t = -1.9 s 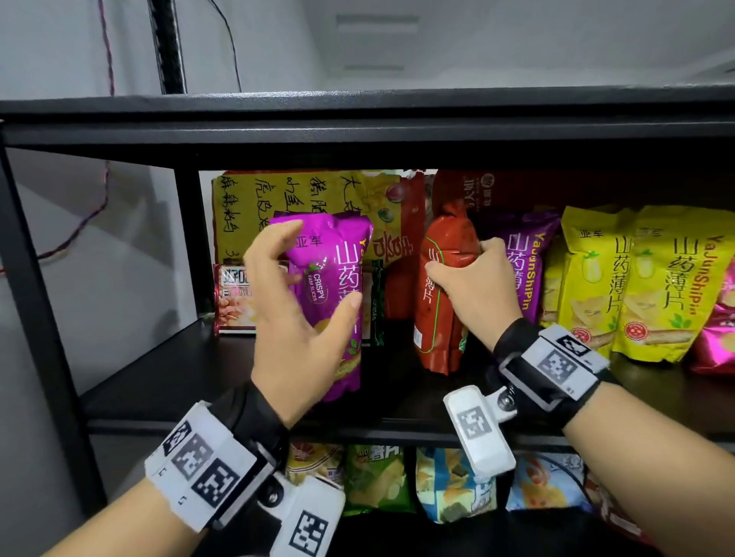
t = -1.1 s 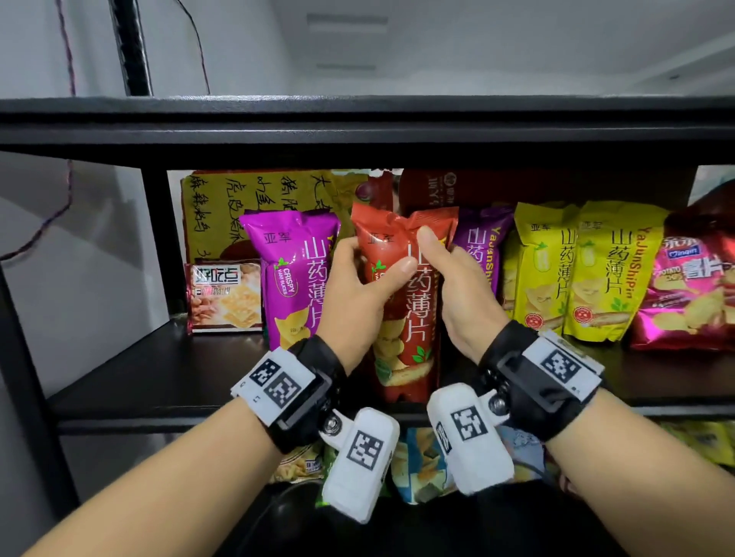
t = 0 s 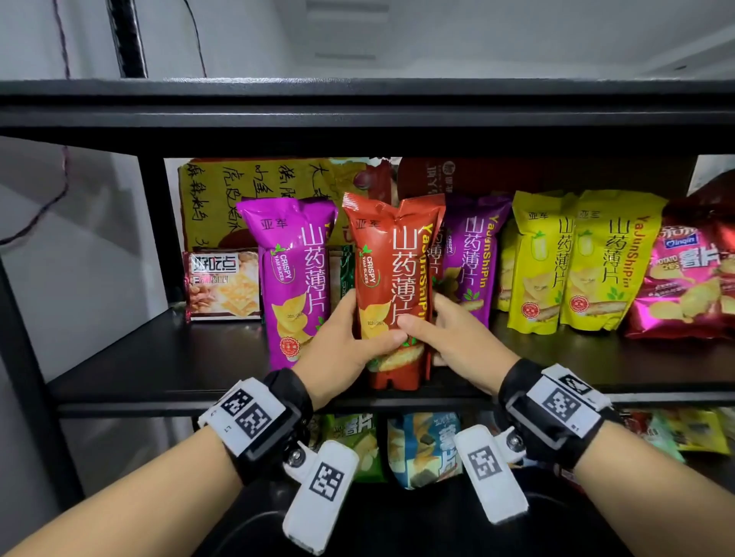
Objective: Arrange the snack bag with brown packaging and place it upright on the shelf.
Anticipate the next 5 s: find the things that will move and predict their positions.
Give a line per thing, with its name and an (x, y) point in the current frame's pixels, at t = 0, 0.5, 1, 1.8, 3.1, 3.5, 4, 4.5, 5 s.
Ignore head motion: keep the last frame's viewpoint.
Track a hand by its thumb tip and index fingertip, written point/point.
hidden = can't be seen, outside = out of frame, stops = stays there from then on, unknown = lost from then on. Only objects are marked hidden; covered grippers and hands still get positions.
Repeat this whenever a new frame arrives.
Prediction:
red-brown yam chip bag: (394, 289) (428, 248) (428, 252) (412, 220) (387, 269) (381, 263) (381, 256) (375, 252) (375, 256)
red-brown yam chip bag: hidden hidden hidden hidden (436, 227) (433, 241) (431, 242) (423, 246) (444, 270)
left hand: (408, 333)/(389, 292) (357, 303)/(388, 223) (440, 299)/(421, 217) (415, 208)/(397, 172) (410, 306)/(372, 280) (388, 304)/(363, 278) (395, 299)/(349, 248) (384, 299)/(345, 248) (373, 296)/(332, 235)
right hand: (395, 317)/(392, 299) (429, 244)/(410, 257) (481, 220)/(428, 226) (442, 257)/(429, 256) (425, 242)/(402, 277) (410, 257)/(426, 263) (411, 256)/(431, 254) (405, 254)/(414, 253) (418, 267)/(427, 262)

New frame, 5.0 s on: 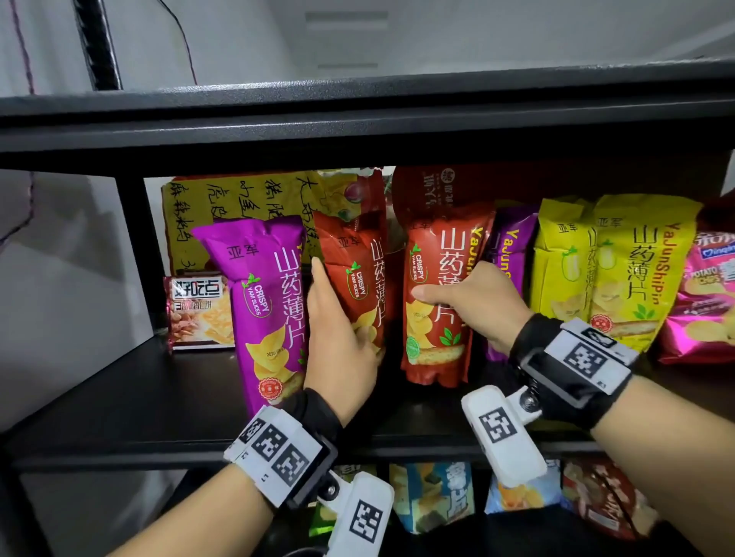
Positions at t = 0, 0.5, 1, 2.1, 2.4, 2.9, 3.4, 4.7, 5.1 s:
red-brown yam chip bag: (442, 295) (462, 313) (456, 314) (454, 318) (458, 296) (519, 312) (509, 279) (478, 306) (452, 306)
left hand: (363, 325)/(313, 259) (454, 270)/(387, 220) (445, 236)/(449, 241) (456, 374)/(441, 335) (455, 380)/(424, 303) (527, 346)/(525, 236) (538, 335)/(512, 229) (500, 387)/(471, 320) (504, 367)/(467, 314)
right hand: (412, 291)/(424, 284) (453, 254)/(453, 254) (472, 230)/(454, 248) (446, 358)/(443, 322) (452, 377)/(448, 329) (525, 237)/(463, 305) (516, 282)/(484, 267) (507, 260)/(459, 280) (510, 274)/(475, 289)

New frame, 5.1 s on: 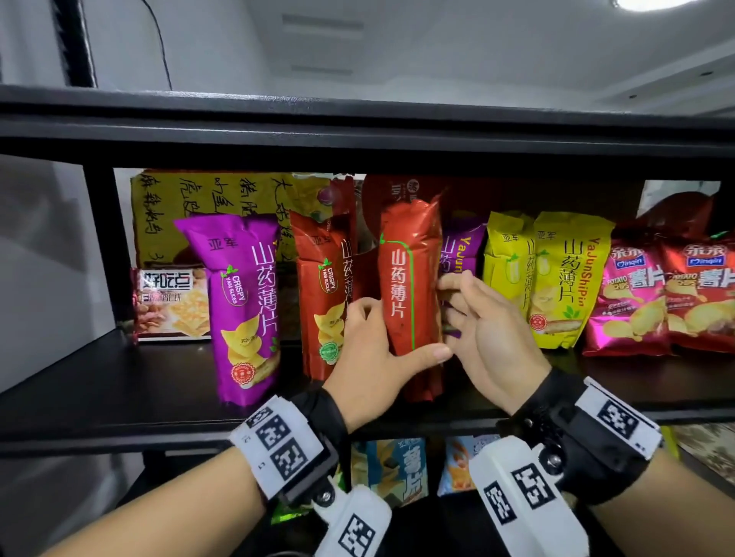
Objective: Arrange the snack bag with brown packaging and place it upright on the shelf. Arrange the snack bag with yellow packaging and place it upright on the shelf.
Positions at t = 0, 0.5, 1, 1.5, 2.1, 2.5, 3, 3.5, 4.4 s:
red-brown yam chip bag: (325, 293) (325, 293) (330, 282) (323, 284) (338, 279) (350, 275) (364, 275) (373, 256) (373, 256)
red-brown yam chip bag: (411, 299) (404, 307) (403, 282) (386, 277) hidden hidden hidden hidden hidden
purple yam chip bag: (464, 250) (464, 250) (464, 250) (464, 250) (464, 250) (464, 250) (464, 250) (468, 279) (447, 291)
left hand: (451, 349)/(424, 307) (413, 347)/(387, 285) (350, 313)/(293, 249) (336, 301)/(292, 246) (349, 299)/(305, 249) (356, 292)/(325, 251) (357, 267)/(322, 202) (418, 301)/(398, 258) (438, 241)/(430, 257)
right hand: (460, 273)/(431, 285) (398, 337)/(392, 305) (386, 289)/(404, 281) (365, 297)/(399, 279) (357, 291)/(360, 287) (371, 244)/(351, 277) (404, 213)/(379, 245) (471, 264)/(468, 254) (445, 232)/(442, 237)

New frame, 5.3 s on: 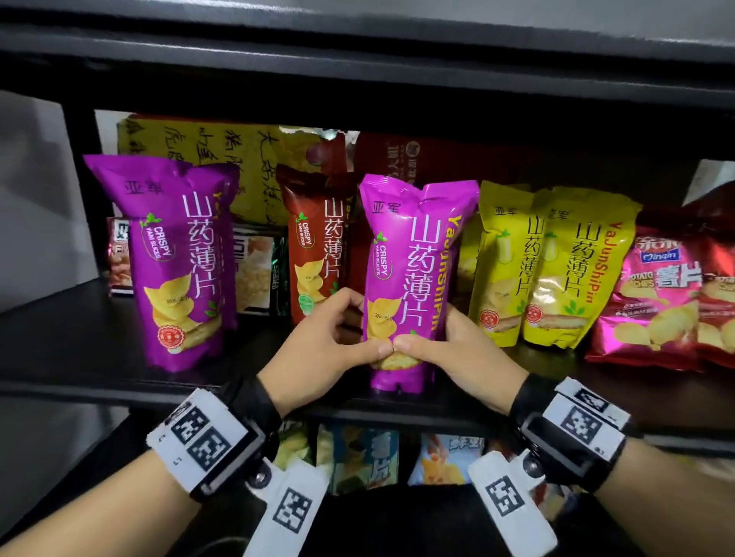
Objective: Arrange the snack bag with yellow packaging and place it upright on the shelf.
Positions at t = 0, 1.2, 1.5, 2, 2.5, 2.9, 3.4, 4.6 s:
purple yam chip bag: (410, 281) (446, 277) (450, 262) (438, 286) (433, 250) (437, 282) (380, 264) (314, 257)
purple yam chip bag: hidden (512, 194) (512, 194) (512, 194) (512, 194) (512, 194) (512, 194) (420, 247)
left hand: (396, 351)/(381, 319) (475, 330)/(466, 224) (491, 288)/(458, 195) (503, 365)/(535, 295) (454, 275)/(399, 217) (447, 342)/(408, 229) (409, 307)/(380, 227) (340, 280)/(276, 223)
right hand: (396, 342)/(395, 304) (507, 210)/(434, 274) (524, 231)/(448, 281) (467, 270)/(440, 282) (445, 275)/(410, 271) (444, 265)/(416, 252) (398, 263)/(391, 234) (397, 234)/(411, 235)

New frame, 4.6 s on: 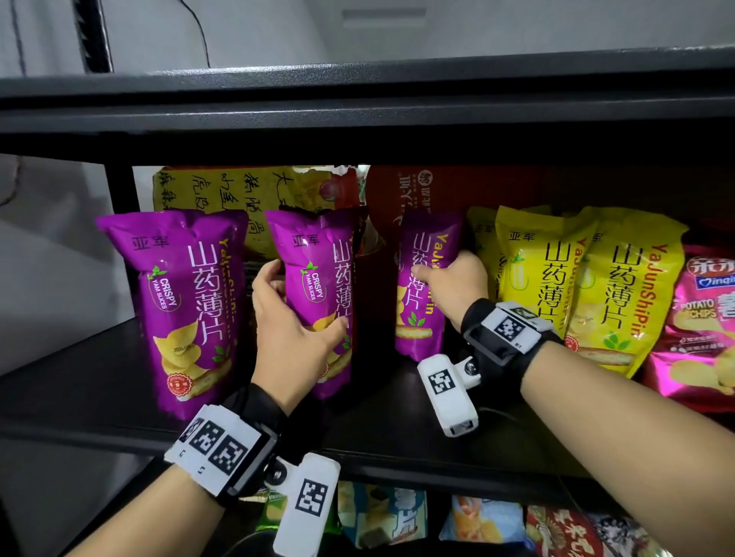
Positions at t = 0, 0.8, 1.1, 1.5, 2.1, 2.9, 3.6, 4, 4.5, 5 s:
purple yam chip bag: (426, 285) (465, 325) (461, 321) (467, 334) (454, 337) (516, 334) (535, 387) (522, 367) (510, 273) (492, 338)
left hand: (348, 319)/(283, 263) (427, 228)/(427, 251) (417, 232)/(422, 265) (439, 295)/(431, 290) (444, 413)/(432, 354) (489, 383)/(474, 247) (463, 302)/(450, 278) (477, 271)/(467, 245) (459, 250)/(431, 217) (534, 464)/(539, 343)
right hand: (411, 266)/(427, 266) (447, 226)/(445, 277) (451, 230)/(456, 286) (445, 264)/(436, 292) (415, 390)/(408, 367) (522, 229)/(488, 226) (453, 335)/(439, 289) (456, 334)/(455, 280) (480, 302)/(468, 333) (481, 281)/(449, 308)

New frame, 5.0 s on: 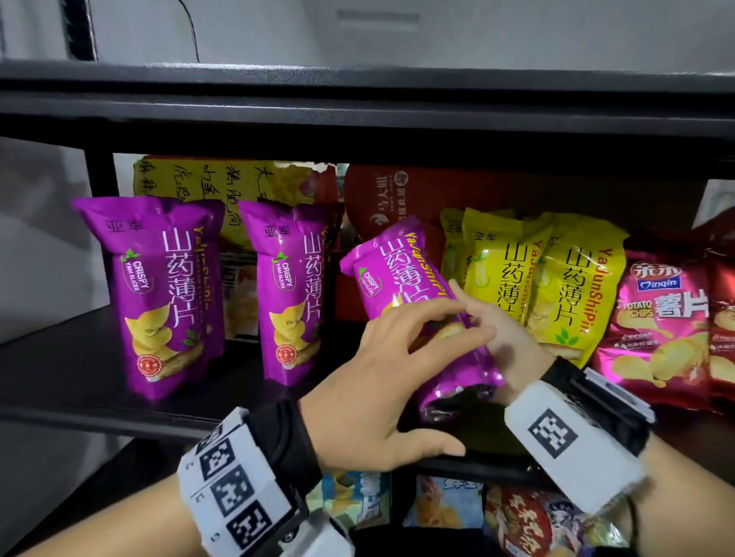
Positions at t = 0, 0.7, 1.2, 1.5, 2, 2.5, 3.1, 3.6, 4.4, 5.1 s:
purple yam chip bag: (152, 296) (152, 296) (152, 296) (152, 296) (152, 296) (152, 296) (152, 296) (152, 296) (189, 297) (409, 254)
purple yam chip bag: (291, 291) (291, 291) (291, 291) (291, 291) (288, 290) (309, 292) (346, 279) (345, 277) (334, 272) (334, 272)
purple yam chip bag: (423, 316) (410, 306) (386, 303) (360, 314) (396, 289) (385, 273) hidden hidden hidden hidden
purple yam chip bag: (215, 287) (215, 287) (215, 287) (215, 287) hidden hidden hidden hidden hidden (207, 237)
left hand: (471, 438)/(483, 330) (384, 375)/(390, 271) (434, 328)/(398, 279) (376, 311)/(362, 288) (315, 273)/(249, 220) (332, 303)/(293, 267) (360, 293)/(323, 259) (348, 281)/(304, 255) (167, 286)/(162, 259) (232, 244)/(188, 222)
right hand: (443, 276)/(412, 301) (449, 271)/(409, 281) (404, 339)/(391, 296) (384, 343)/(395, 294) (378, 323)/(381, 304) (377, 296)/(387, 297) (369, 288)/(373, 289) (400, 245)/(395, 227) (164, 331)/(180, 304) (385, 278)/(402, 255)

